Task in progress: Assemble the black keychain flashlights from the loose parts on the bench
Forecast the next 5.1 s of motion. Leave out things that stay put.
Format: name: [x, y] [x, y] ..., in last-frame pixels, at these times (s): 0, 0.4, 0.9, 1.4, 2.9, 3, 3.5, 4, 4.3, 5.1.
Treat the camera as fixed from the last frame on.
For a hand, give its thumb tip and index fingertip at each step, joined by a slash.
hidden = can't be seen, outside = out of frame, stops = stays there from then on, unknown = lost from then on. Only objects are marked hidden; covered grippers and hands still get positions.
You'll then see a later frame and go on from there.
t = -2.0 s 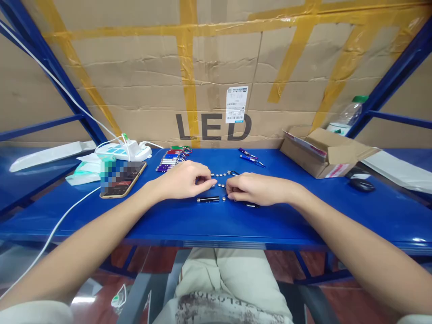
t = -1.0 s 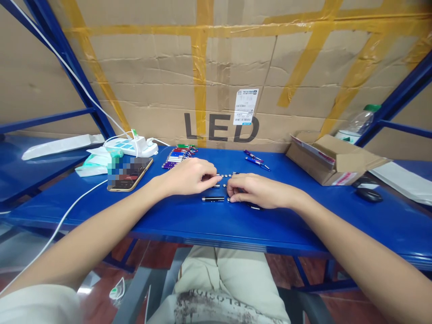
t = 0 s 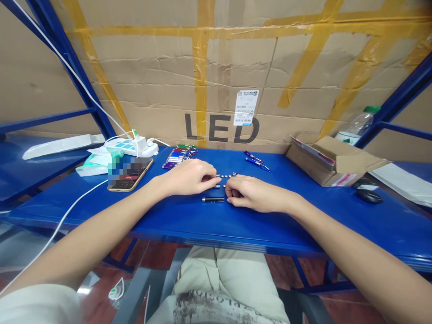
right hand: [231, 199]/[233, 201] [228, 201]/[232, 202] [228, 198]/[234, 202] [226, 201]/[233, 202] [231, 201]/[230, 200] [232, 202]/[230, 199] [229, 201]/[230, 201] [229, 201]/[230, 200] [230, 201]/[231, 200] [228, 190]/[228, 193]

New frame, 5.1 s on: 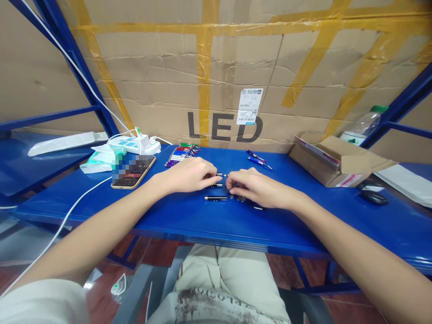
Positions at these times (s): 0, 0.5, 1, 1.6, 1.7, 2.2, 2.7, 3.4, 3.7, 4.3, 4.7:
left hand: [220, 179]/[209, 183] [220, 180]/[212, 183] [217, 183]/[213, 182] [217, 186]/[212, 183] stops
right hand: [231, 189]/[230, 192] [241, 178]/[237, 180] [241, 185]/[235, 182] [232, 188]/[230, 186] [233, 188]/[231, 186] [234, 187]/[237, 187] [236, 183]/[235, 184] [235, 180]/[234, 186] [235, 180]/[234, 186] [235, 177]/[233, 183] [229, 187]/[227, 183]

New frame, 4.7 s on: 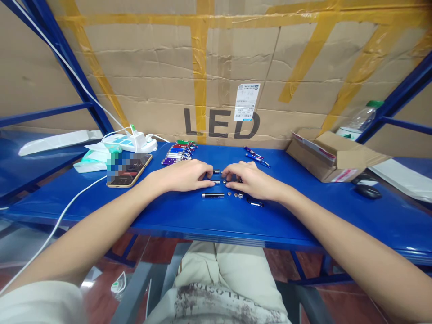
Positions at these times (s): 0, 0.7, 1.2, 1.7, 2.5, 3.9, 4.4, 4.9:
left hand: [214, 184]/[208, 181] [215, 185]/[207, 181] [214, 184]/[208, 181] [214, 183]/[208, 181] [212, 183]/[208, 180] [212, 184]/[207, 182] [222, 179]/[216, 179] [222, 195]/[215, 193]
right hand: [227, 184]/[224, 180] [228, 177]/[222, 180] [231, 181]/[228, 181] [225, 179]/[223, 178] [223, 181]/[219, 180] [225, 184]/[221, 179] [235, 169]/[230, 167] [239, 174]/[239, 175]

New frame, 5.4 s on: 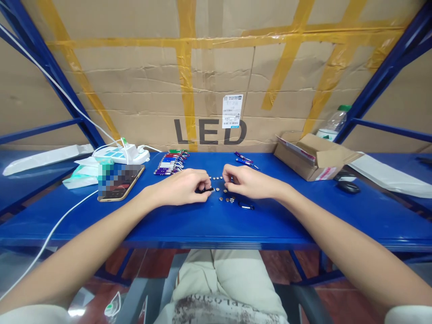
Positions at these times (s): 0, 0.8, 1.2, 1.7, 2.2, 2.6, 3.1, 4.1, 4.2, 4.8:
black flashlight barrel: [205, 190] [205, 177] [208, 178] [207, 183] [206, 187] [206, 189] [207, 187] stops
silver button battery: [221, 199] [221, 199] [221, 199] [221, 199] [220, 195] [219, 193] [218, 190] [217, 184] stops
left hand: [209, 193]/[207, 191] [212, 180]/[213, 176] [218, 185]/[213, 180] [216, 193]/[215, 186] [215, 195]/[213, 190] [215, 196]/[212, 192] [217, 198]/[214, 193] [220, 197]/[214, 197] stops
right hand: [229, 185]/[229, 185] [225, 178]/[220, 169] [225, 179]/[221, 171] [223, 181]/[221, 175] [224, 196]/[224, 195] [225, 199]/[221, 195] [226, 196]/[221, 191] [221, 187]/[213, 174] stops

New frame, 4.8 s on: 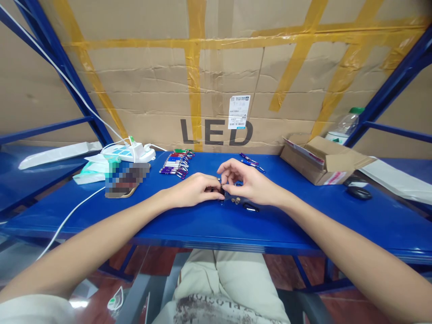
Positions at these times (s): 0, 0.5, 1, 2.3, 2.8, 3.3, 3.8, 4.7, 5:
silver button battery: [234, 200] [234, 200] [234, 200] [234, 200] [230, 195] [227, 191] [224, 186] [224, 186] hidden
left hand: [225, 198]/[217, 198] [225, 197]/[219, 193] [225, 196]/[217, 194] [223, 193]/[220, 188] [223, 192]/[219, 188] [220, 192]/[219, 189] [223, 195]/[220, 193] stops
right hand: [225, 188]/[220, 175] [224, 188]/[219, 176] [222, 189]/[218, 175] [225, 182]/[220, 173] [232, 201]/[233, 196] [236, 200]/[231, 198] [226, 188]/[221, 177] [225, 188]/[219, 177] [236, 181]/[233, 181]

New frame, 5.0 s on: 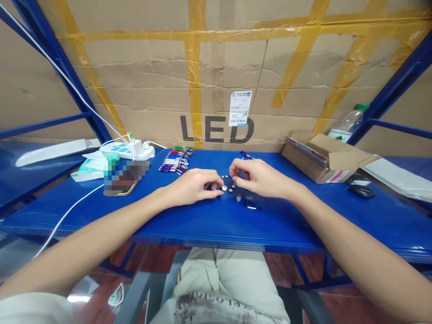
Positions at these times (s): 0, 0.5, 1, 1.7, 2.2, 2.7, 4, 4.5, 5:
black flashlight barrel: [217, 186] [217, 185] [216, 185] [217, 184] [218, 185] [218, 184] [214, 180] stops
silver flashlight end cap: [238, 198] [238, 198] [238, 198] [238, 198] [238, 198] [238, 198] [226, 177] stops
left hand: [224, 193]/[222, 190] [223, 192]/[222, 189] [224, 193]/[222, 189] [225, 193]/[223, 190] [225, 193]/[221, 192] [223, 192]/[223, 189] [222, 184]/[222, 180] stops
right hand: [237, 179]/[234, 179] [243, 200]/[237, 198] [241, 200]/[237, 195] [231, 184]/[227, 175] [228, 187]/[221, 176] [236, 193]/[235, 191] [230, 176]/[227, 176] [228, 175]/[226, 172] [226, 178]/[225, 172]

